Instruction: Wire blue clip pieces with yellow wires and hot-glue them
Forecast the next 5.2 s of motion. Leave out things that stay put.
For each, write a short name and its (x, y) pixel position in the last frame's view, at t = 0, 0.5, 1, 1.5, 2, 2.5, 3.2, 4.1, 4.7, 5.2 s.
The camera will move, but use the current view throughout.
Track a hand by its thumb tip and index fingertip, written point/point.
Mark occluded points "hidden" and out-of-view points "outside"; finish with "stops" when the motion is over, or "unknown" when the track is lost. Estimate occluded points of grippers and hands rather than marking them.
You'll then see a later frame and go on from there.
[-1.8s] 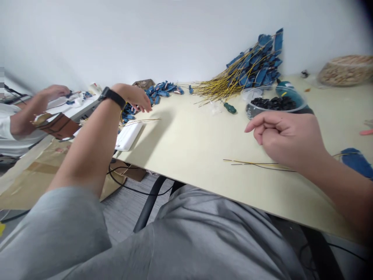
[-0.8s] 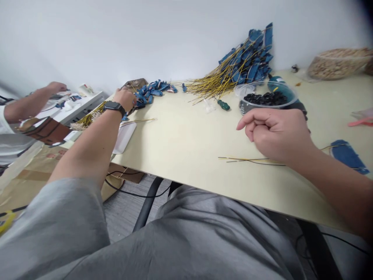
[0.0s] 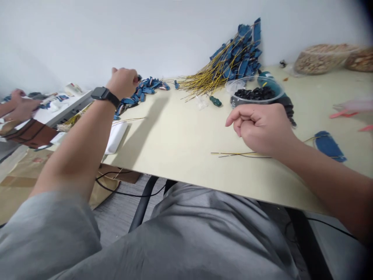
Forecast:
blue clip piece: (139, 79) (216, 122) stops
left hand: (137, 83)/(139, 86) (207, 118)/(209, 122) (190, 100)/(192, 107) (200, 116)/(200, 122) (224, 143)/(233, 103) unknown
right hand: (236, 124)/(230, 130) (241, 114)/(235, 120) (240, 120)/(235, 120) (221, 133)/(203, 121) (210, 145)/(184, 132) (215, 134)/(196, 118) (234, 118)/(211, 95) (239, 128)/(220, 126) (236, 132)/(235, 138) (231, 126)/(231, 134)

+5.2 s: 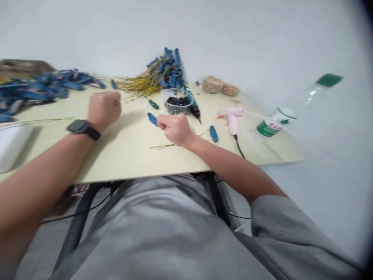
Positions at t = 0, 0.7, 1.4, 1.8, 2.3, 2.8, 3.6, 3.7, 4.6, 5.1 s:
blue clip piece: (153, 119) (153, 119) (153, 119) (153, 119) (153, 119) (153, 119) (159, 124) (159, 124) (157, 119) (156, 122)
left hand: (117, 106)/(116, 110) (100, 108)/(99, 107) (80, 121)/(82, 123) (121, 112)/(122, 115) (135, 107)/(138, 111) (137, 114)/(137, 108) (151, 121)/(156, 122) (151, 121)/(156, 122) (157, 111)/(147, 128) (158, 116)/(153, 130)
right hand: (167, 126)/(167, 132) (184, 124)/(176, 127) (183, 125)/(174, 127) (181, 125)/(173, 128) (184, 115)/(177, 118) (173, 122)/(169, 122) (164, 129)/(164, 128) (164, 128)/(165, 128) (166, 122)/(169, 122) (167, 123)/(167, 121)

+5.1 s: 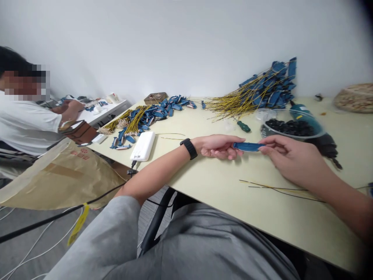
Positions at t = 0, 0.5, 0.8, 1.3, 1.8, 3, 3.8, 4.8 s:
blue clip piece: (248, 147) (215, 104) (195, 117) (195, 108) (197, 111) (239, 144) stops
left hand: (249, 139)/(242, 155) (211, 105)/(210, 116) (192, 118)/(189, 120) (192, 113)/(192, 116) (192, 112)/(194, 113) (238, 135)/(234, 140) (239, 133)/(235, 134) (197, 66)/(196, 80)
right hand: (263, 151)/(260, 146) (264, 140)/(259, 130) (263, 142)/(256, 134) (259, 145)/(254, 138) (258, 145)/(251, 140) (337, 143)/(361, 144) unknown

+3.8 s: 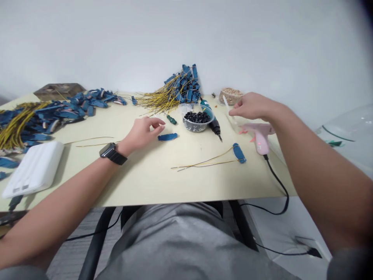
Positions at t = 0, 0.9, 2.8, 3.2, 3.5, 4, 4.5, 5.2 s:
yellow wire: (96, 145) (96, 145) (96, 145) (96, 145) (96, 145) (96, 145) (96, 145) (128, 142)
left hand: (165, 127)/(164, 129) (93, 52)/(100, 71) unknown

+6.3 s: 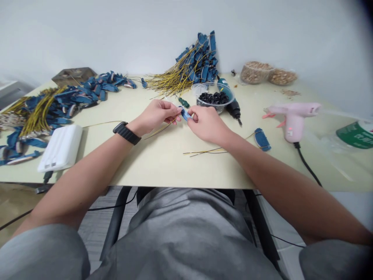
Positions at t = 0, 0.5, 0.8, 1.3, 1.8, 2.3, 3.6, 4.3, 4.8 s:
blue clip piece: (186, 114) (186, 113) (186, 113) (186, 112) (187, 113) (185, 113) (188, 102) stops
yellow wire: (160, 130) (162, 128) (160, 128) (161, 128) (164, 128) (160, 132) (158, 113) (160, 114) (161, 115)
left hand: (187, 110)/(179, 117) (183, 110)/(180, 116) (181, 110)/(181, 115) (183, 109)/(182, 116) (188, 108)/(179, 118) (190, 111)/(179, 117) (182, 102)/(184, 104) (194, 98)/(190, 101) (191, 95)/(188, 102)
right hand: (191, 118)/(188, 122) (193, 119)/(180, 105) (193, 118)/(179, 105) (192, 119)/(182, 105) (192, 118)/(184, 107) (188, 119)/(182, 108) (196, 103)/(179, 99) stops

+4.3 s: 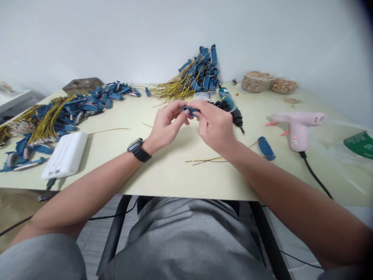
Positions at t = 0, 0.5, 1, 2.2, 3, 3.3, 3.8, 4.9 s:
yellow wire: (163, 124) (164, 124) (165, 126) (165, 124) (164, 125) (164, 124) (177, 123) (174, 123)
left hand: (196, 109)/(193, 111) (194, 105)/(190, 112) (193, 107)/(190, 114) (191, 110)/(192, 112) (187, 113)/(191, 113) (190, 112)/(191, 111) (189, 111)/(191, 104) (192, 112)/(194, 109)
right hand: (198, 112)/(183, 108) (198, 113)/(182, 107) (198, 113)/(183, 107) (201, 113)/(185, 108) (204, 115)/(184, 109) (204, 114)/(186, 109) (203, 113)/(191, 105) (203, 111)/(192, 104)

